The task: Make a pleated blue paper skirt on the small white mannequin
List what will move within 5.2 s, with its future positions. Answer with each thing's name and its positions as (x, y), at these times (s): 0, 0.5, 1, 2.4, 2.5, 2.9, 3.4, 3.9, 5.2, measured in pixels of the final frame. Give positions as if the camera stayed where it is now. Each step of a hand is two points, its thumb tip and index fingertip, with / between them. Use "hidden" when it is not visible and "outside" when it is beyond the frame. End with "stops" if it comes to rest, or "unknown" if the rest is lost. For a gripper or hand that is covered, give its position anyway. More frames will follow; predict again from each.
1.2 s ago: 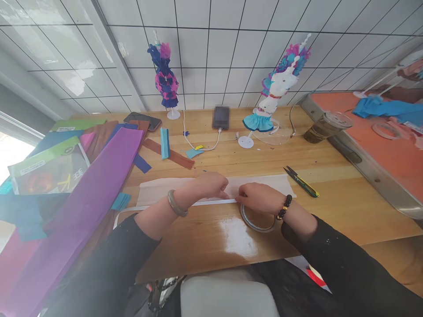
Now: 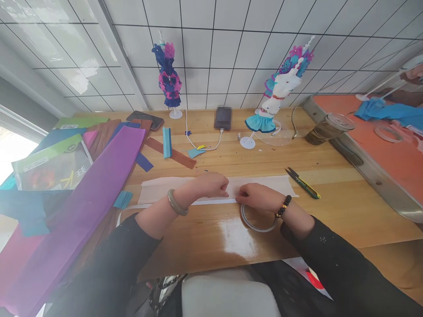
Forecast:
roll of white double-sided tape: (258, 217) (259, 216) (259, 215) (258, 216) (258, 216) (258, 219) (272, 213) (307, 212) (312, 226)
left hand: (229, 197)/(221, 194) (177, 189)/(175, 189) (167, 198)/(163, 198) (231, 217)/(231, 202) (232, 215)/(232, 203) (232, 217)/(233, 202) (231, 217)/(232, 203) (230, 213)/(234, 202) (269, 195)/(265, 187)
right hand: (239, 198)/(243, 203) (239, 199)/(244, 204) (238, 198)/(243, 204) (239, 198)/(242, 203) (239, 198)/(242, 203) (244, 200)/(247, 209) (260, 200)/(253, 192) (300, 201)/(298, 203) (308, 224)/(297, 222)

